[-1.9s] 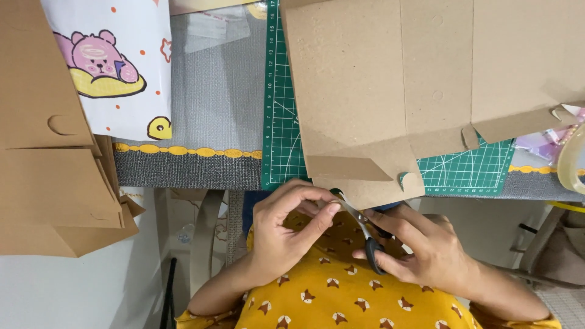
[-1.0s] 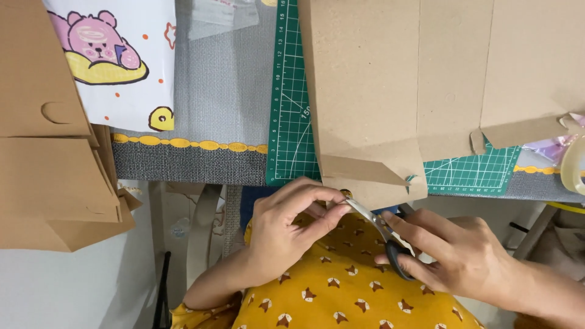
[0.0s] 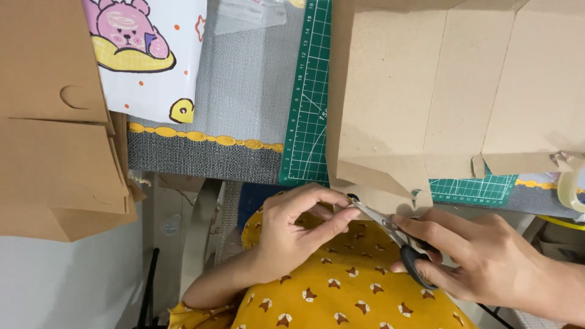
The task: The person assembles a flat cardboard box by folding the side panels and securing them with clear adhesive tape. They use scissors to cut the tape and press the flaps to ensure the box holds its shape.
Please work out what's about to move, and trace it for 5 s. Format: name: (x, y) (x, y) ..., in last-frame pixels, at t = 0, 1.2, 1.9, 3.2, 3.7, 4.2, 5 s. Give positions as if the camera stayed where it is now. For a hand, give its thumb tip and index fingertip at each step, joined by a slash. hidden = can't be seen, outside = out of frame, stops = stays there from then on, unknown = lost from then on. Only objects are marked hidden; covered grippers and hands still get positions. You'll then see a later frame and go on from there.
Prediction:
brown cardboard box: (452, 91) (448, 98) (448, 101) (458, 100) (507, 97) (517, 109) (529, 96)
black-handled scissors: (399, 236) (414, 221) (412, 214) (415, 210) hidden hidden hidden
left hand: (353, 216)/(350, 206) (341, 217)/(340, 204) (338, 219)/(331, 211) (343, 222)/(331, 194) (323, 197)/(318, 173) (359, 170)/(352, 187) (391, 171)/(382, 180)
right hand: (415, 257)/(400, 221) (439, 257)/(413, 209) (437, 245)/(404, 203) (460, 239)/(419, 200) unknown

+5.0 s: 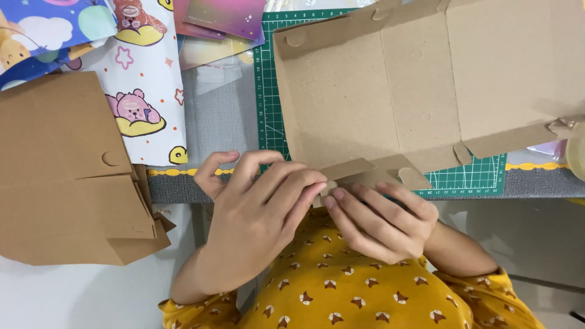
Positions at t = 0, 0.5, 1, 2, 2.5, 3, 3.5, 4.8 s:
brown cardboard box: (420, 91) (422, 90) (420, 86) (436, 89) (417, 89) (425, 81) (448, 86) (451, 92)
left hand: (315, 173)/(314, 181) (319, 169)/(311, 183) (315, 168)/(308, 188) (367, 211)/(336, 172) (396, 184)/(394, 161) (383, 184)/(389, 182) (380, 184)/(390, 182) (398, 195)/(404, 188)
right hand: (331, 201)/(329, 202) (326, 192)/(329, 202) (330, 192)/(333, 204) (388, 213)/(440, 180) (469, 156)/(481, 152) (517, 153)/(494, 138) (484, 174)/(529, 180) (450, 192)/(449, 171)

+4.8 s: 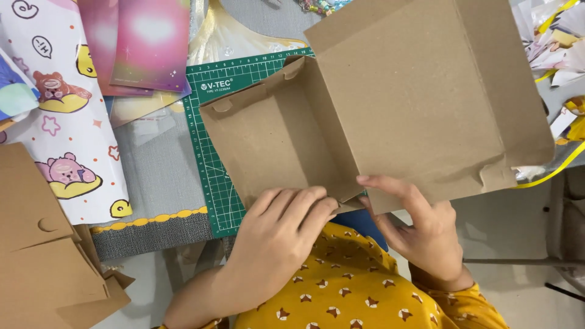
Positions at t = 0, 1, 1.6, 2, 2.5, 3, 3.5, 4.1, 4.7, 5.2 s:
brown cardboard box: (356, 114) (332, 127) (333, 121) (331, 125) (331, 123) (323, 129) (322, 134) (320, 144) (305, 165) (307, 178)
left hand: (326, 212)/(330, 205) (339, 197)/(337, 195) (337, 200)/(336, 194) (336, 201)/(332, 198) (340, 200)/(336, 201) (344, 203)/(341, 205) (353, 215)/(358, 196) (329, 206)/(321, 189) (199, 200)/(242, 173) (256, 215)/(261, 216)
right hand: (378, 199)/(370, 182) (360, 207)/(353, 205) (353, 221)/(350, 220) (353, 224)/(347, 223) (358, 221)/(355, 216) (357, 213)/(363, 214) (354, 209)/(374, 224) (349, 205)/(364, 202) (388, 142)/(377, 142) (393, 137)/(396, 133)

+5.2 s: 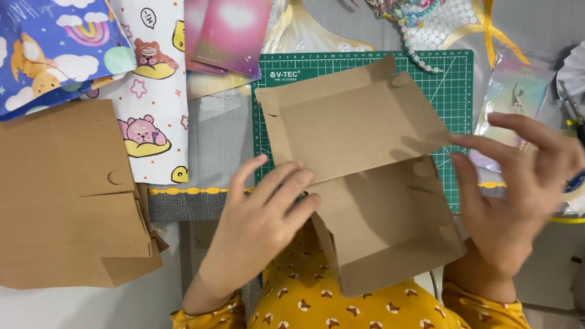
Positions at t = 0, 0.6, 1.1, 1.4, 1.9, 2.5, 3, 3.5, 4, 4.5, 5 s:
brown cardboard box: (361, 169) (367, 117) (366, 116) (366, 115) (362, 114) (364, 116) (386, 126) stops
left hand: (305, 198)/(312, 198) (369, 208)/(363, 189) (349, 178)/(347, 183) (348, 180)/(342, 185) (331, 179)/(327, 181) (349, 188)/(343, 186) (387, 193)/(391, 193) (385, 196)/(398, 188) (381, 193)/(381, 185) (380, 192)/(382, 180) (383, 194)/(387, 185)
right hand: (454, 142)/(458, 138) (397, 184)/(386, 185) (398, 190)/(396, 201) (401, 199)/(400, 206) (400, 202)/(406, 221) (403, 209)/(397, 220) (406, 218)/(393, 219) (405, 210)/(399, 215) (403, 207)/(398, 218) (407, 215)/(394, 214) (410, 214)/(394, 216)

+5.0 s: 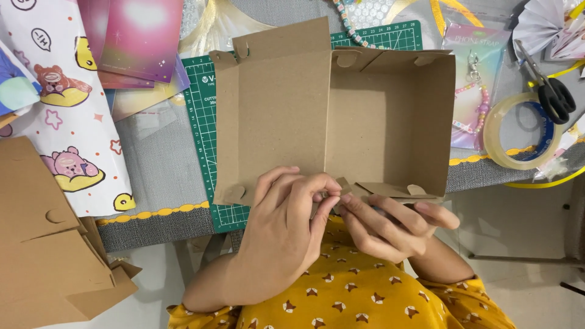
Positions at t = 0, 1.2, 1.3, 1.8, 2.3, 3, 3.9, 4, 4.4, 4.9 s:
brown cardboard box: (331, 121) (324, 121) (322, 121) (319, 116) (316, 115) (300, 132) (319, 121) stops
black-handled scissors: (545, 83) (545, 83) (545, 83) (545, 83) (545, 83) (545, 83) (550, 190) (456, 243) (385, 243) (385, 238)
left hand: (333, 196)/(331, 189) (336, 197)/(329, 190) (336, 199)/(331, 192) (325, 181)/(324, 185) (334, 233)/(320, 215) (319, 219)/(309, 206) (333, 225)/(324, 209) (332, 224)/(322, 208) (327, 218)/(321, 214) (322, 221)/(320, 214)
right hand: (360, 215)/(349, 217) (352, 211)/(349, 211) (357, 216)/(347, 210) (348, 210)/(343, 218) (354, 219)/(344, 224) (423, 225)/(413, 225) (537, 189)/(535, 170) (461, 248)/(463, 217) (389, 265)/(393, 228) (396, 259)/(394, 229)

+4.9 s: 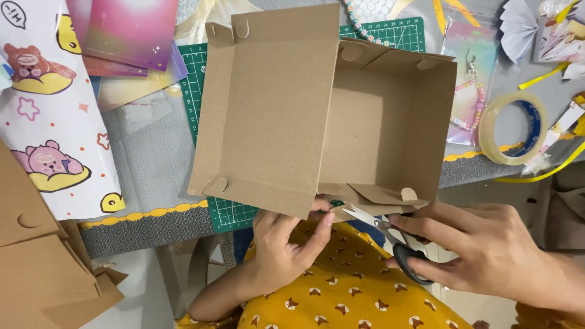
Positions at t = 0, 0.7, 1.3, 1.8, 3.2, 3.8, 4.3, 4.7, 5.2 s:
black-handled scissors: (391, 233) (381, 235) (401, 237) (381, 225) (372, 234) (521, 136) (547, 94) stops
left hand: (331, 217)/(328, 210) (328, 216)/(325, 212) (325, 219)/(321, 211) (327, 219)/(320, 209) (328, 221)/(319, 212) (326, 219)/(318, 212) (322, 214)/(318, 210) (322, 217)/(319, 211) (311, 231)/(291, 228)
right hand: (402, 254)/(400, 223) (393, 264)/(390, 227) (425, 255)/(415, 220) (423, 221)/(403, 189) (439, 223)/(405, 193) (517, 149)/(529, 139) unknown

